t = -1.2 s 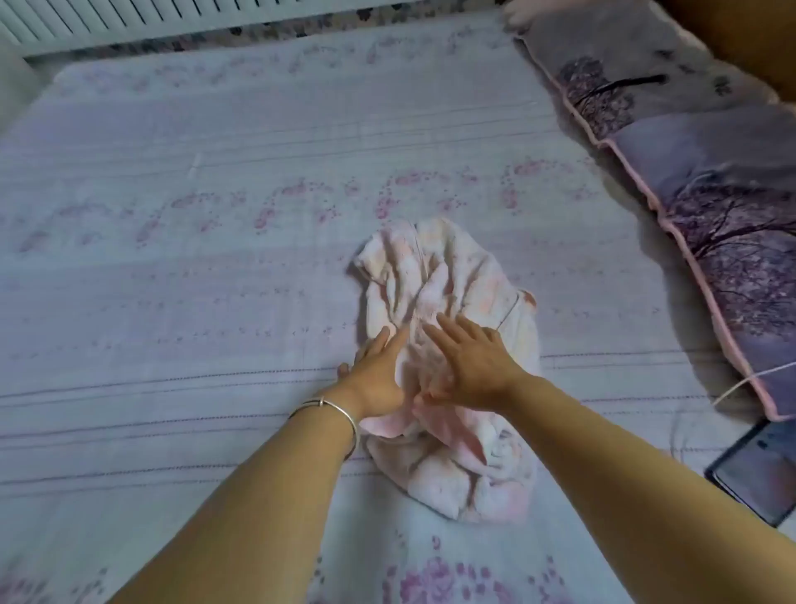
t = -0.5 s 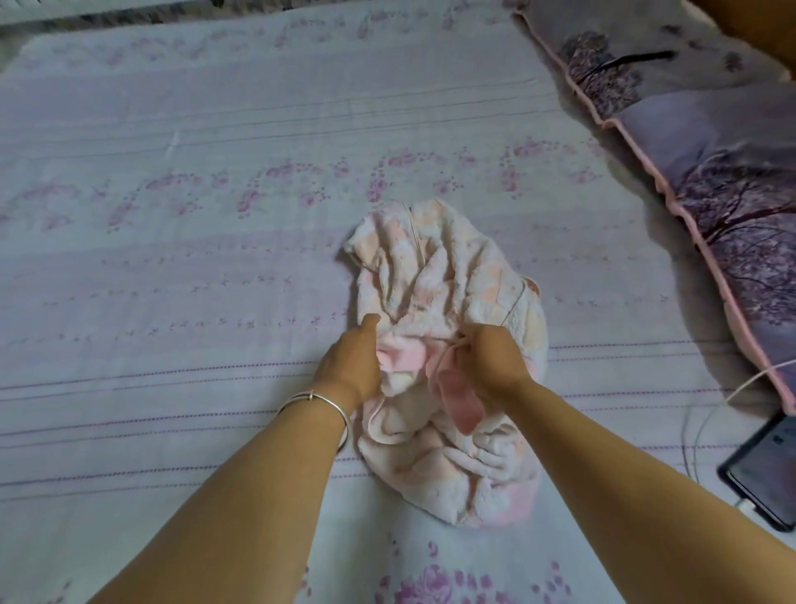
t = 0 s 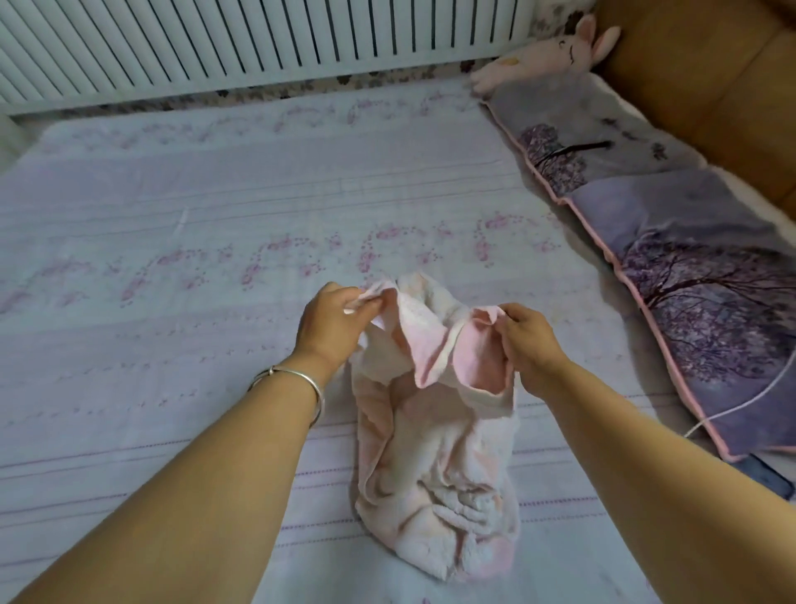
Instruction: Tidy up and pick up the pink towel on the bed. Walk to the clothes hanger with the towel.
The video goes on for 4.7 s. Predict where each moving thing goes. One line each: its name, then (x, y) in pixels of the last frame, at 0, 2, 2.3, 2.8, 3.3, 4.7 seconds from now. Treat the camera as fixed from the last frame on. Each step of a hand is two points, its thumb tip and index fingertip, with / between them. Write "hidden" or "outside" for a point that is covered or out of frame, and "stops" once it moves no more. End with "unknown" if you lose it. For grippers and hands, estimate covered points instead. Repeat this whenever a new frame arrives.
pink and white checkered towel: (435, 423) (439, 393) (426, 400) (423, 411) (409, 396) hidden
left hand: (381, 293)/(369, 311) (422, 303)/(408, 294) (407, 299)/(394, 299) (415, 340)/(407, 341) (392, 308)/(388, 304) unknown
right hand: (495, 316)/(477, 318) (456, 262)/(442, 278) (422, 363)/(470, 324) (425, 402)/(450, 343) (402, 374)/(418, 327) unknown

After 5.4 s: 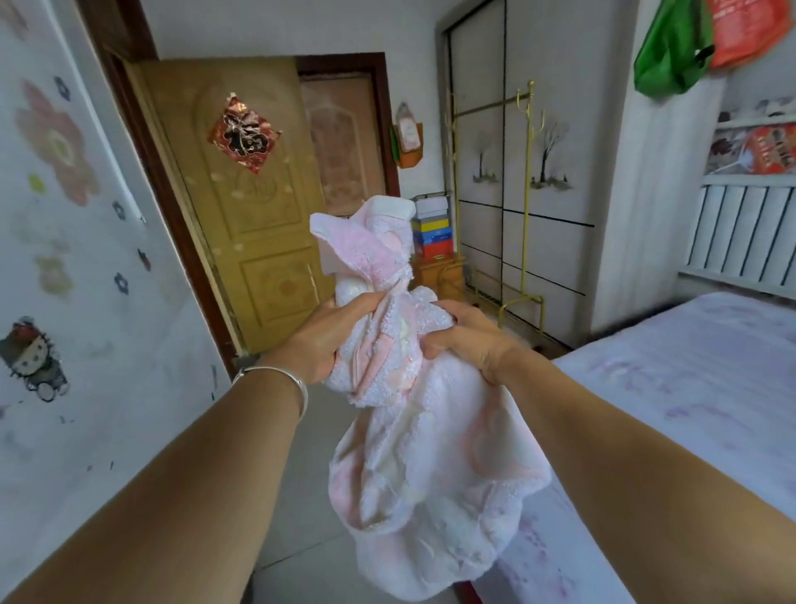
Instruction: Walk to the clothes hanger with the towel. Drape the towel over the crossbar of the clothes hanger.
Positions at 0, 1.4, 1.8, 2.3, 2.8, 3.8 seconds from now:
pink and white checkered towel: (425, 405) (349, 232) (365, 215) (390, 204) (430, 190) (466, 178)
left hand: (391, 287)/(388, 299) (344, 196)/(343, 201) (362, 184)/(364, 192) (391, 175)/(393, 179) (431, 164)/(433, 167) (470, 153)/(473, 155)
right hand: (426, 352)/(413, 315) (352, 216)/(356, 210) (367, 202)/(368, 195) (393, 192)/(397, 185) (433, 179)/(439, 173) (470, 165)/(479, 161)

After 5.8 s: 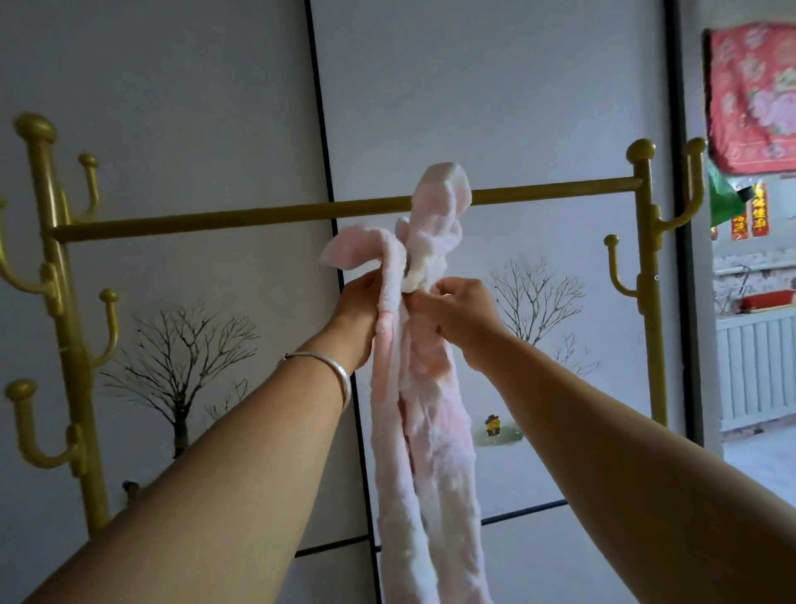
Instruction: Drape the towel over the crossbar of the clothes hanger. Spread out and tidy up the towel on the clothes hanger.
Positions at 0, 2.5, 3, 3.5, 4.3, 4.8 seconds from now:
pink and white checkered towel: (423, 399) (385, 258) (415, 288) (413, 300) (418, 315) (431, 330)
left hand: (393, 263)/(408, 286) (339, 112)/(318, 125) (351, 186)/(349, 192) (404, 175)/(375, 207) (381, 222)/(394, 190) (386, 240)/(335, 176)
right hand: (409, 296)/(434, 306) (426, 125)/(424, 99) (408, 192)/(423, 208) (402, 176)/(426, 187) (407, 219)/(426, 199) (445, 201)/(438, 196)

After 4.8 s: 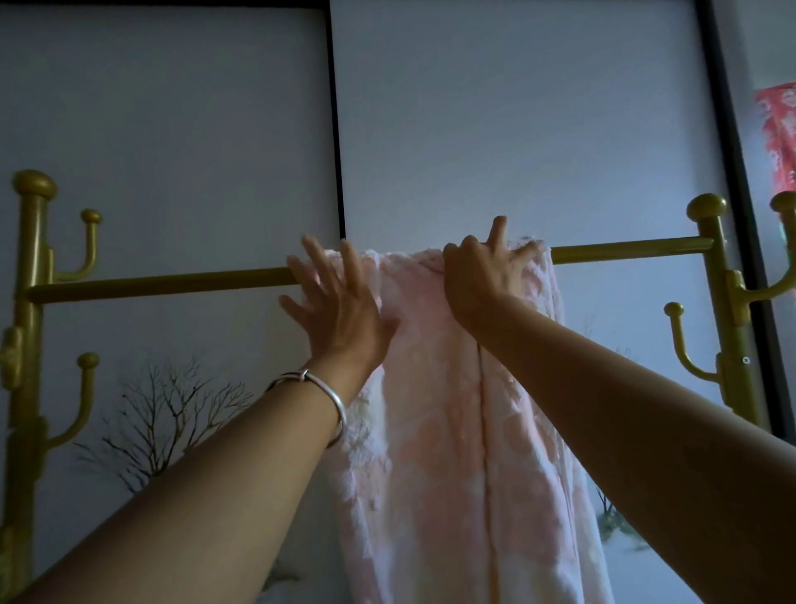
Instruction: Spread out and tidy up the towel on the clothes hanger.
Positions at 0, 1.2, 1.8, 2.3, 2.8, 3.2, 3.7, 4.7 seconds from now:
pink and white checkered towel: (454, 423) (423, 383) (444, 444) (439, 412) (432, 400) (438, 441) (439, 441) (437, 432)
left hand: (400, 307)/(342, 234) (369, 239)/(345, 246) (412, 318)/(332, 278) (364, 236)/(377, 225) (372, 233)/(343, 245) (378, 272)/(338, 245) (342, 258)/(353, 251) (448, 294)/(451, 293)
right hand: (472, 263)/(463, 256) (441, 209)/(447, 223) (448, 315)/(465, 249) (485, 225)/(462, 213) (446, 226)/(454, 234) (469, 256)/(484, 238) (486, 239)/(475, 242) (537, 291)/(521, 290)

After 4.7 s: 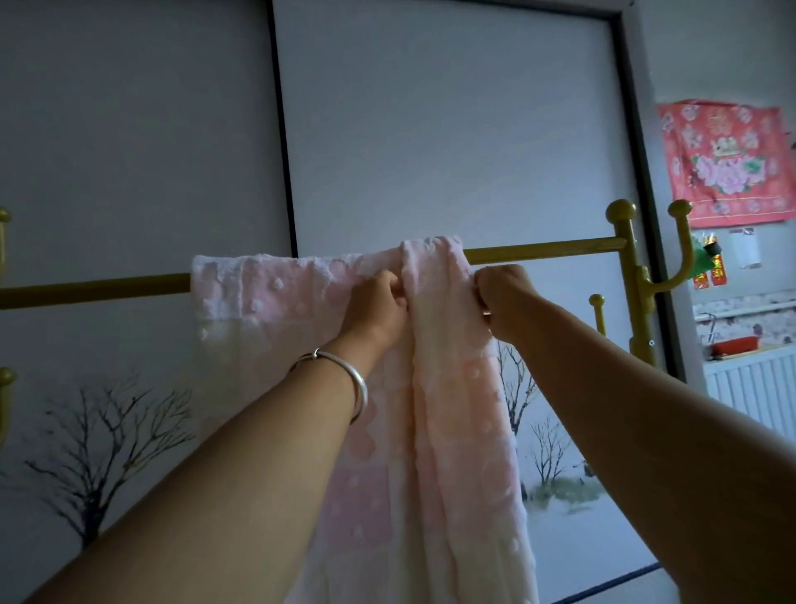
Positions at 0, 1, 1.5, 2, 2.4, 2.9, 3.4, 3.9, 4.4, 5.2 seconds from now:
pink and white checkered towel: (392, 423) (394, 382) (398, 386) (422, 368) (430, 373) (445, 367) (448, 363) (437, 375) (417, 405) (379, 420)
left hand: (399, 293)/(402, 291) (399, 233)/(400, 232) (419, 246)/(428, 242) (406, 231)/(399, 223) (487, 239)/(476, 243) (490, 244)/(490, 243) (474, 230)/(467, 224) (475, 233)/(486, 241) (284, 241)/(259, 224) (229, 222)/(248, 267)
right hand: (479, 288)/(465, 287) (474, 219)/(471, 226) (472, 229)/(496, 241) (557, 220)/(553, 220) (554, 217)/(554, 237) (534, 256)/(541, 261) (565, 223)/(582, 226) (559, 220)/(556, 225) (367, 246)/(364, 249) (345, 246)/(365, 248)

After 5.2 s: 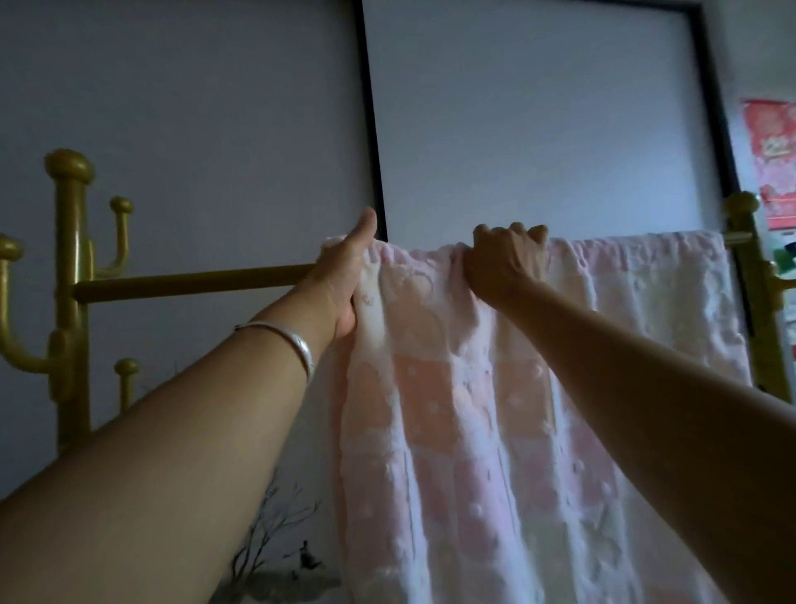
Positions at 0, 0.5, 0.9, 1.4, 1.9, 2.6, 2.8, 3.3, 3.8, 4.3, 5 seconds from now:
pink and white checkered towel: (522, 417) (489, 410) (477, 414) (485, 415) (457, 427) (431, 422) (444, 434) (463, 451) (491, 439) (571, 460) (589, 442)
left hand: (375, 210)/(393, 256) (278, 229)/(272, 227) (395, 257)/(389, 254) (348, 245)/(339, 245) (243, 252)/(231, 291) (226, 246)/(191, 243) (223, 246)/(205, 253) (354, 265)/(353, 253) (648, 358)/(643, 357) (736, 423)/(670, 362) (702, 399)/(680, 396)
right hand: (470, 237)/(482, 240) (489, 240)/(491, 239) (500, 242)/(491, 251) (529, 252)/(514, 253) (334, 257)/(341, 270) (361, 245)/(361, 246) (364, 250)/(366, 260) (440, 259)/(439, 250) (676, 312)/(652, 304) (723, 395)/(706, 396) (708, 462)/(708, 461)

